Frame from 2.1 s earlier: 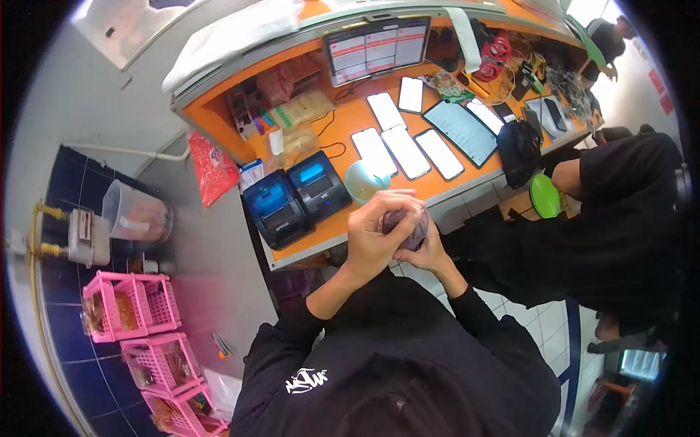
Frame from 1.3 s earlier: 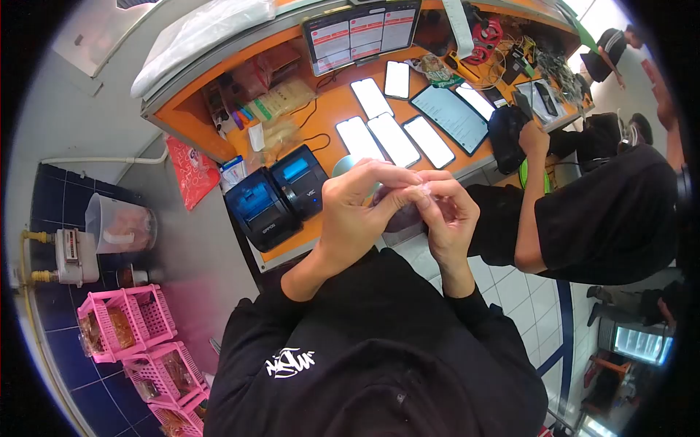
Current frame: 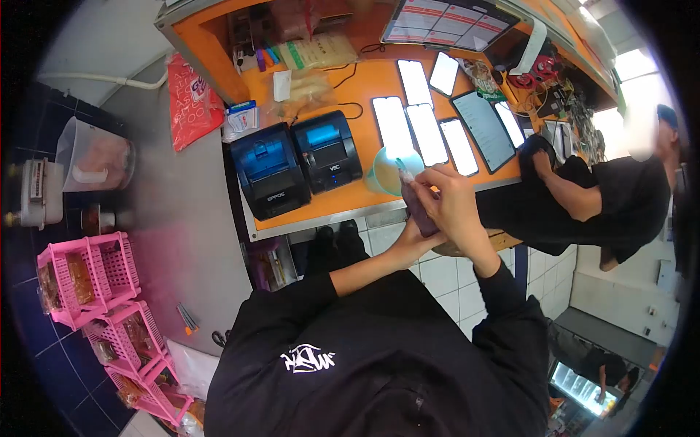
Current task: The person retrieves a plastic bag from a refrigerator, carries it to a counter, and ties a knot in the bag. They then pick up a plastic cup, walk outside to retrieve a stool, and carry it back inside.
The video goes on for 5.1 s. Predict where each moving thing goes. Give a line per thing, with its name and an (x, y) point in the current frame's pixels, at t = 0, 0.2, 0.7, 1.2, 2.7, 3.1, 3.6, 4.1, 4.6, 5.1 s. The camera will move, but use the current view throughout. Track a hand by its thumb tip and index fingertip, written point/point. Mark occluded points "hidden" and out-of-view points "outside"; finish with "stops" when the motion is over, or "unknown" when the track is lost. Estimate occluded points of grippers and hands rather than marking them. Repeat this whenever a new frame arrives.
clear plastic bag of food: (420, 208) (422, 205) (424, 194) (421, 186) (420, 166) (419, 162) (416, 154) (423, 154) (418, 169) (414, 177)
left hand: (449, 235)/(440, 202) (452, 225)/(445, 203) (443, 195)/(454, 195) (422, 168)/(432, 168) (411, 153)/(409, 146) (413, 161)/(415, 151) (406, 149)/(402, 144) (424, 168)/(436, 139) (406, 182)/(423, 163) (404, 184)/(413, 170)
right hand: (418, 185)/(422, 183) (410, 177)/(413, 174) (397, 162)/(403, 158) (436, 173)/(430, 163) (429, 165)/(433, 163) (426, 160)/(430, 157) (421, 147)/(425, 136) (429, 162)/(431, 155) (432, 165)/(438, 156) (429, 171)/(433, 168)

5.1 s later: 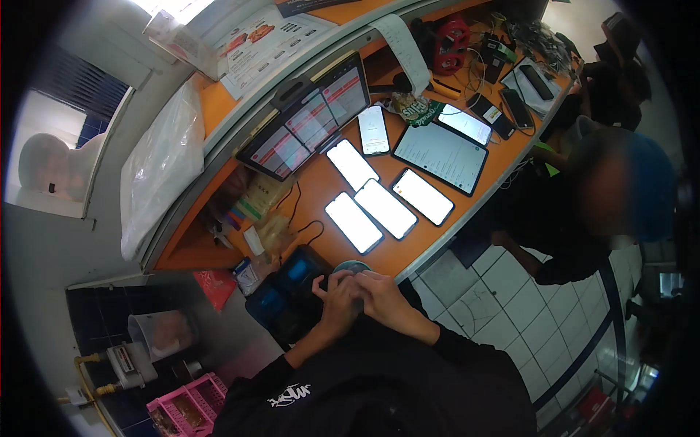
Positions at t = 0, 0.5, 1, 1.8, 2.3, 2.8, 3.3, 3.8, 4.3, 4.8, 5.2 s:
clear plastic bag of food: (355, 295) (354, 291) (356, 285) (356, 286) (353, 289) (354, 294) (352, 294) (349, 299) (353, 305) (351, 307) (346, 306)
left hand: (360, 294)/(360, 281) (365, 294)/(360, 274) (364, 297)/(357, 282) (368, 293)/(360, 267) (368, 297)/(358, 273) (364, 300)/(354, 274) (360, 301)/(359, 284) (347, 287)/(355, 281) (350, 290)/(357, 283) stops
right hand: (358, 291)/(359, 288) (354, 296)/(353, 280) (360, 303)/(361, 297) (359, 287)/(356, 277) (356, 294)/(352, 284) (352, 293)/(350, 291) (353, 299)/(358, 301) (341, 293)/(347, 298) (340, 302)/(350, 309) (338, 310)/(347, 316) (338, 316)/(348, 322)

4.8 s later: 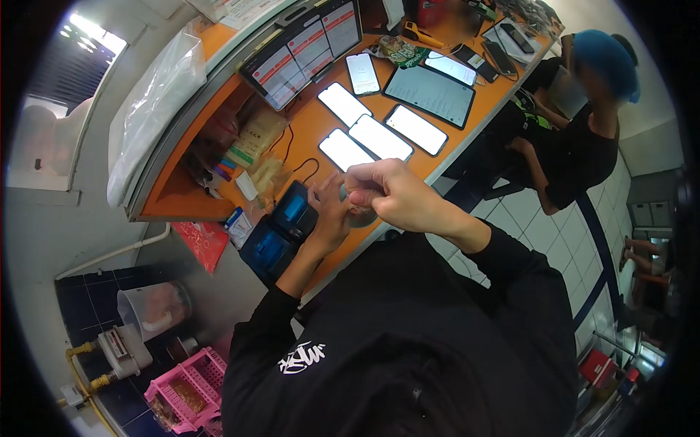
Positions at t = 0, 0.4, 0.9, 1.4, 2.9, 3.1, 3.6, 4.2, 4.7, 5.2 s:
clear plastic bag of food: (361, 213) (357, 207) (372, 173) (368, 176) hidden hidden hidden hidden hidden hidden
left hand: (353, 209)/(360, 202) (359, 205)/(366, 192) (365, 201)/(366, 193) (329, 394)/(310, 352) (444, 420)/(437, 419) (421, 436)/(415, 436) outside outside outside outside
right hand: (353, 195)/(364, 200) (355, 195)/(368, 199) (368, 198)/(364, 177) (374, 163)/(366, 163) (378, 251)/(377, 246) (416, 260)/(415, 255) (393, 375)/(397, 369) outside outside outside

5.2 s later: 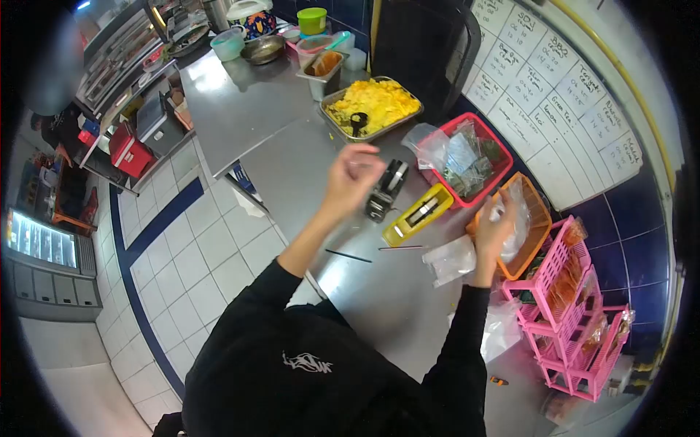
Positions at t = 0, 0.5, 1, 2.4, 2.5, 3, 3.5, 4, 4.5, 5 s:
black plastic spoon: hidden (310, 112) (249, 106) outside outside outside outside outside outside outside
clear plastic spoon wrapper: hidden (310, 112) (249, 106) outside outside outside outside outside outside outside
dark translucent food cover: (421, 57) (404, 32) (345, 81) (364, 122) (364, 122) (364, 122) (364, 122) (364, 122) hidden hidden
small steel sauce container: (323, 71) (322, 67) (276, 78) (157, 336) (157, 336) hidden hidden hidden hidden hidden
left hand: (379, 162)/(373, 150) (301, 75)/(308, 82) (257, 87)/(259, 91) outside outside outside outside outside outside outside
right hand: (490, 201)/(501, 192) (416, 4)/outside (311, 89)/(306, 74) outside outside outside outside outside outside outside

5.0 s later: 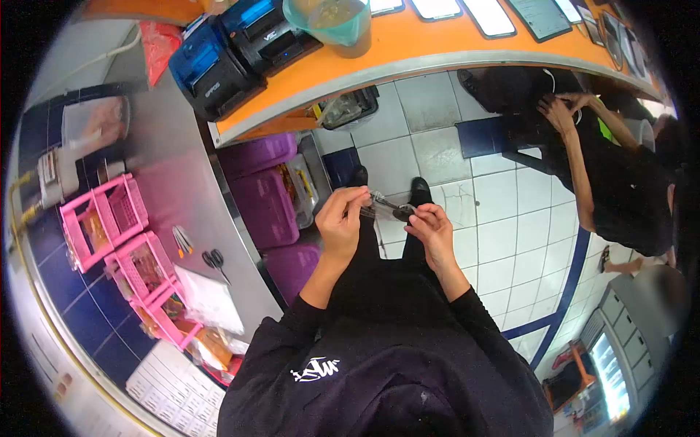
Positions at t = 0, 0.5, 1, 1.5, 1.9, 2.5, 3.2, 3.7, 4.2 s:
black plastic spoon: (394, 208) (371, 184) (399, 188) (466, 196) (425, 229) (431, 232) (486, 279) (590, 350) (554, 327)
clear plastic spoon wrapper: (381, 206) (347, 181) (368, 184) (329, 175) hidden hidden hidden hidden hidden
left hand: (360, 194)/(361, 188) (315, 170)/(316, 171) (322, 170)/(326, 170) (322, 181)/(333, 168) (322, 91)/(317, 87) (335, 115)/(330, 111) (351, 130)/(349, 126) (489, 231)/(487, 227) (578, 248)/(575, 244)
right hand: (411, 220)/(419, 209) (393, 191)/(397, 191) (429, 195)/(433, 198) (483, 197)/(485, 196) (446, 230)/(447, 231) (455, 236)/(455, 237) (502, 278)/(503, 276) (584, 357)/(596, 345) (556, 325)/(553, 327)

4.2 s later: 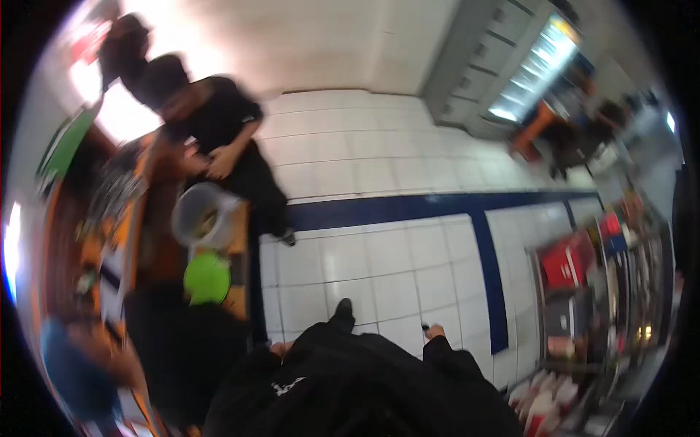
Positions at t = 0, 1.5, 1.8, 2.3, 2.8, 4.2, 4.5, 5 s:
black plastic spoon: (425, 328) (317, 60) (261, 44) (193, 50) (153, 60) (85, 124) (85, 126) (85, 130)
small white scrap: hidden hidden hidden hidden hidden hidden (106, 151) (92, 158)
left hand: (295, 354)/(294, 352) (229, 37)/(224, 41) (233, 73)/(235, 83) (184, 85)/(183, 88) (160, 100)/(162, 100) (105, 151)/(108, 153) (104, 151)/(107, 152) (91, 160)/(92, 161)
right hand: (422, 328)/(427, 328) (313, 61)/(317, 62) (260, 43)/(263, 45) (190, 53)/(191, 55) (151, 64)/(151, 65) (85, 125)/(87, 124) (91, 123)/(93, 122) (85, 130)/(87, 129)

